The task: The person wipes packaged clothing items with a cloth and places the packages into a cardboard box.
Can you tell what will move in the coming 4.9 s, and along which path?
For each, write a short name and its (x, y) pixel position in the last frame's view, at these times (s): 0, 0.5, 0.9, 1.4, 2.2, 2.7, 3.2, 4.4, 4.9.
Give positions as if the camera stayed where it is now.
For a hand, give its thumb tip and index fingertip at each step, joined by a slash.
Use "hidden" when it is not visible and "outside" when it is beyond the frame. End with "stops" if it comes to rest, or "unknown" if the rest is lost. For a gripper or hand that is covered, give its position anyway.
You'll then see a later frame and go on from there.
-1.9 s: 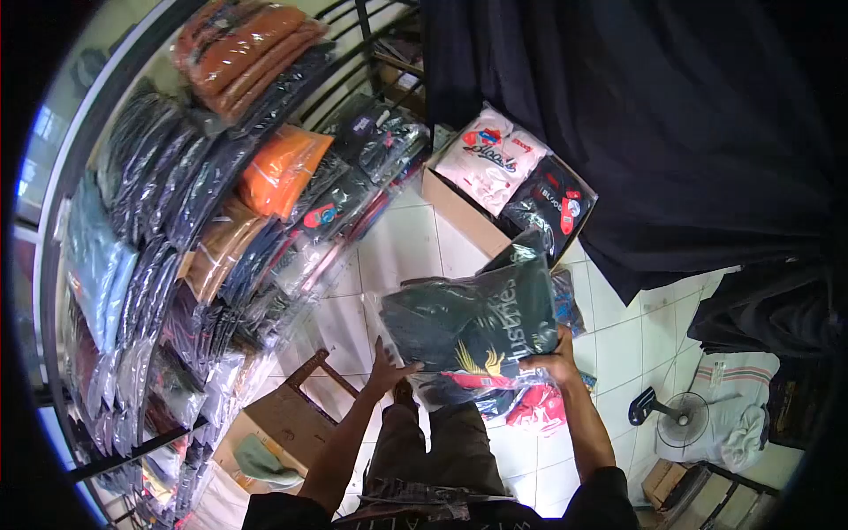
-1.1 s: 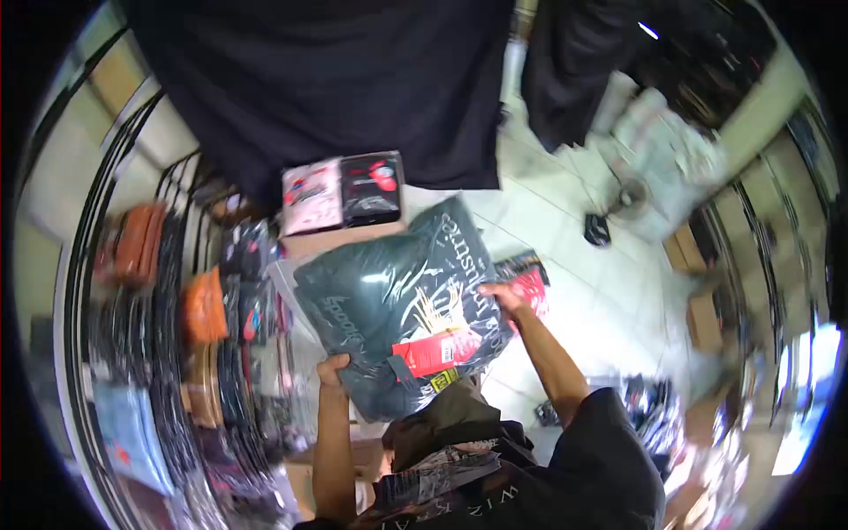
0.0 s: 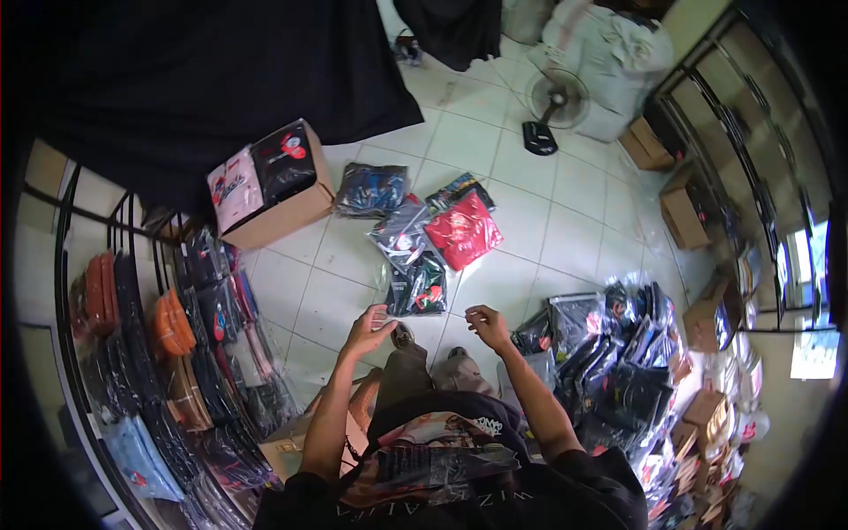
gray zip hoodie in plastic bag: (401, 233) (401, 233) (397, 229) (406, 236) (313, 441) outside (311, 470) (308, 489) (311, 489)
olive green wiping cloth: (311, 473) (311, 473) (311, 473) (311, 473) (311, 473) (310, 468) (271, 406) (295, 474) (272, 472)
left hand: (396, 324)/(384, 306) (376, 290)/(363, 278) (398, 266)/(387, 265) (419, 293)/(407, 294) (329, 483)/(315, 480) outside (328, 498)/(327, 503) (324, 490)/(303, 497) (304, 490)/(285, 500)
right hand: (470, 317)/(467, 313) (411, 260)/(411, 258) (408, 239)/(400, 228) (405, 244)/(402, 241) (291, 417)/(286, 395) (328, 470)/(306, 468) (268, 413)/(260, 407) (310, 487)/(298, 487) (281, 489)/(270, 485)

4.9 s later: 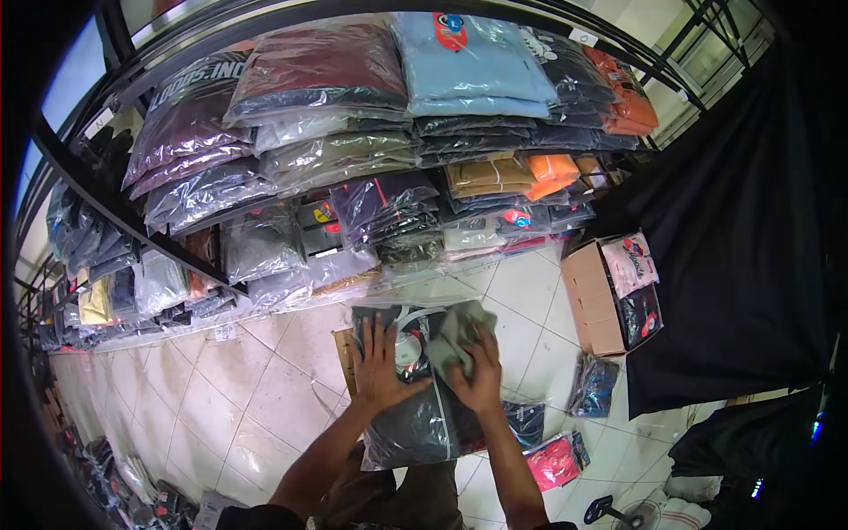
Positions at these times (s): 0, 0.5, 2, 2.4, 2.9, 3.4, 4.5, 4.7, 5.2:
gray zip hoodie in plastic bag: (417, 384) (422, 381) (426, 386) (418, 387) (412, 389) (409, 381) (422, 383) (418, 381) (456, 343)
olive green wiping cloth: (460, 337) (381, 317) (526, 446) (439, 414) (429, 399) (338, 375) (533, 332) (559, 354) (516, 403)
left hand: (429, 383)/(393, 330) (414, 379)/(390, 335) (433, 354)/(436, 326) (423, 356)/(435, 336) (380, 421)/(347, 385) (354, 458)/(355, 463) (412, 429)/(350, 406) (400, 430)/(352, 422) (470, 438)/(455, 424)
right hand: (452, 361)/(459, 343) (395, 346)/(381, 325) (519, 458)/(519, 442) (419, 450)/(412, 434) (446, 434)/(433, 421) (388, 381)/(375, 377) (523, 349)/(515, 338) (552, 367)/(547, 359) (491, 387)/(483, 364)

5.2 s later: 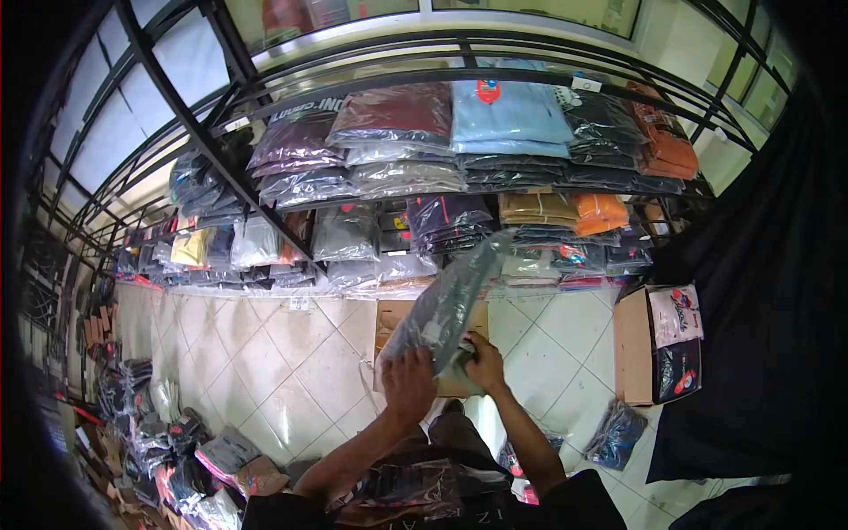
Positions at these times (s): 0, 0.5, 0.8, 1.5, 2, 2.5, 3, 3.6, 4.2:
gray zip hoodie in plastic bag: (444, 307) (472, 343) (473, 339) (425, 348) stops
olive green wiping cloth: (464, 352) (505, 390) (486, 370) (463, 353) (482, 291) (402, 291) (383, 293) (442, 315) (434, 390)
left hand: (431, 377)/(421, 359) (435, 366)/(414, 351) (421, 337)/(411, 331) (413, 372)/(386, 336) (433, 375)/(409, 336) (434, 372)/(410, 334) unknown
right hand: (469, 357)/(467, 336) (504, 384)/(500, 363) (485, 382)/(477, 360) (464, 363)/(471, 333) (481, 319)/(477, 298) (408, 314)/(394, 305) (391, 308)/(378, 301) (448, 337)/(433, 324) (430, 418)/(422, 400)

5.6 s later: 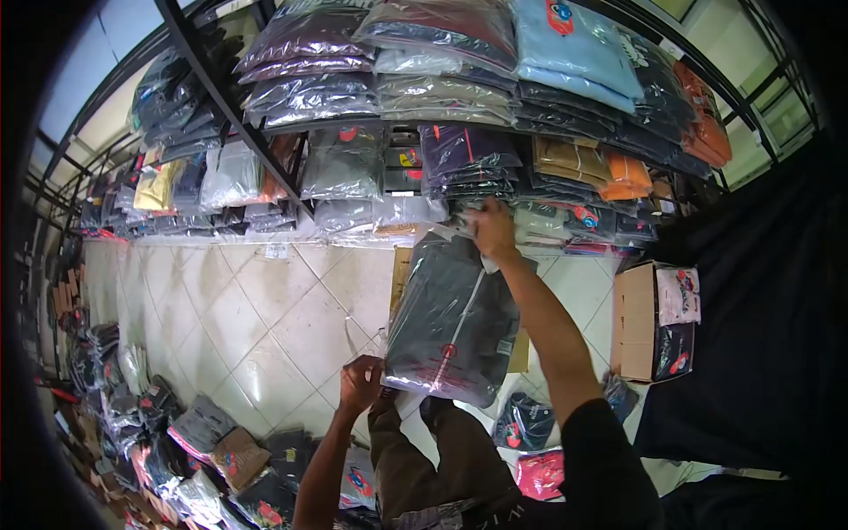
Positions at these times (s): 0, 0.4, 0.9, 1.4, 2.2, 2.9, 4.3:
gray zip hoodie in plastic bag: (454, 318) (461, 322) (467, 322) (468, 318) (480, 285) (465, 282) (472, 299)
olive green wiping cloth: (474, 220) (436, 221) (514, 253) (466, 376) (449, 342) (435, 311) (551, 268)
left hand: (379, 363)/(381, 363) (381, 362)/(383, 362) (483, 364)/(462, 318) (454, 340)/(456, 314) (497, 390)/(489, 384) (436, 370)/(426, 320) (491, 357)/(447, 302)
right hand: (470, 233)/(457, 216) (458, 244)/(442, 232) (520, 281)/(516, 257) (480, 414)/(464, 402) (497, 347)/(502, 327) (435, 354)/(422, 335) (550, 246)/(552, 232)

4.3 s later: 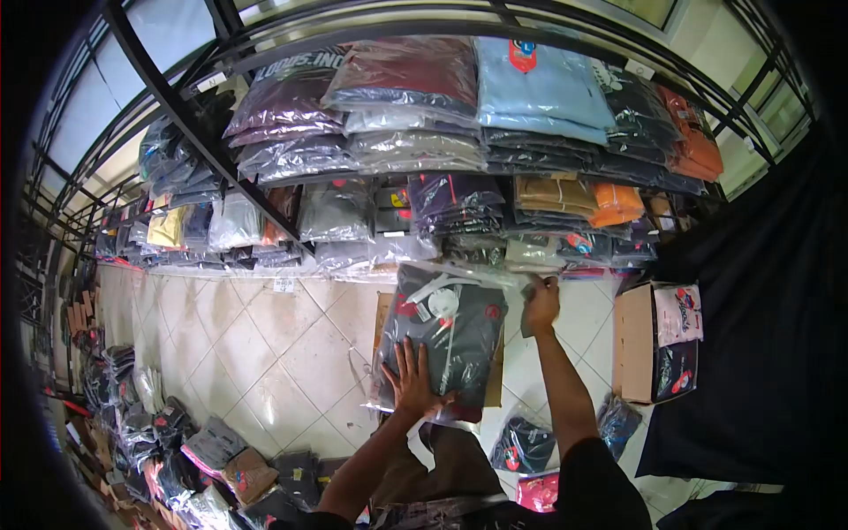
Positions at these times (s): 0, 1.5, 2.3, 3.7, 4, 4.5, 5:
gray zip hoodie in plastic bag: (441, 342) (452, 331) outside (624, 482) (635, 468) (677, 410) (678, 374)
olive green wiping cloth: (530, 305) hidden (474, 360) stops
left hand: (459, 394)/(418, 345) (395, 372)/(402, 356) outside unknown
right hand: (521, 288)/(523, 274) (511, 419)/(488, 392) outside (622, 514)/(624, 509) (658, 494)/(654, 492) (699, 425)/(696, 426) (690, 390)/(693, 399)

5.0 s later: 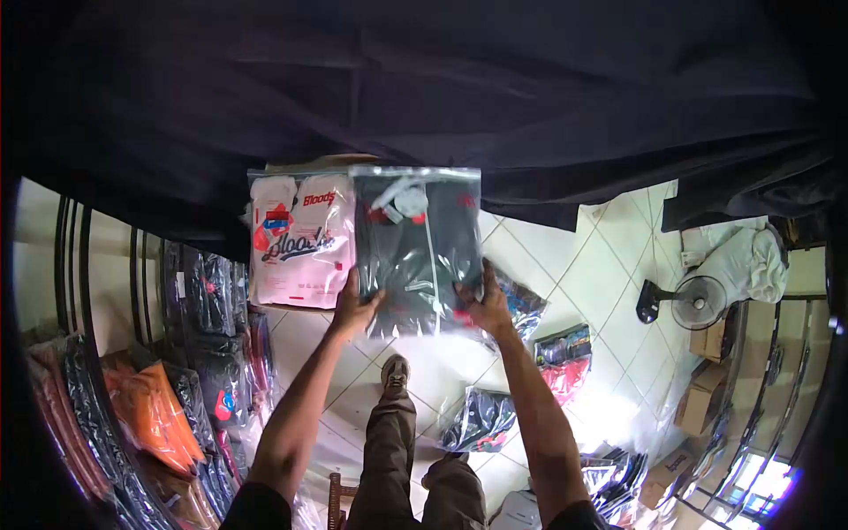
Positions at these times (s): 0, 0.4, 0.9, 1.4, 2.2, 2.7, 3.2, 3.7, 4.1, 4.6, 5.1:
black garment in loose clear bag: (478, 419) (478, 419) (478, 419) (478, 419) (480, 421) (484, 462) outside outside outside outside outside
left hand: (383, 295)/(362, 267) (393, 363)/(383, 326) (482, 453)/(479, 434) (462, 507)/(451, 495) (439, 475)/(431, 466) (459, 496)/(441, 482) outside outside outside unknown
right hand: (458, 293)/(483, 265) (462, 368)/(474, 343) (542, 453)/(553, 437) (521, 475)/(526, 464) (467, 425)/(465, 420) (508, 469)/(501, 467) outside outside unknown

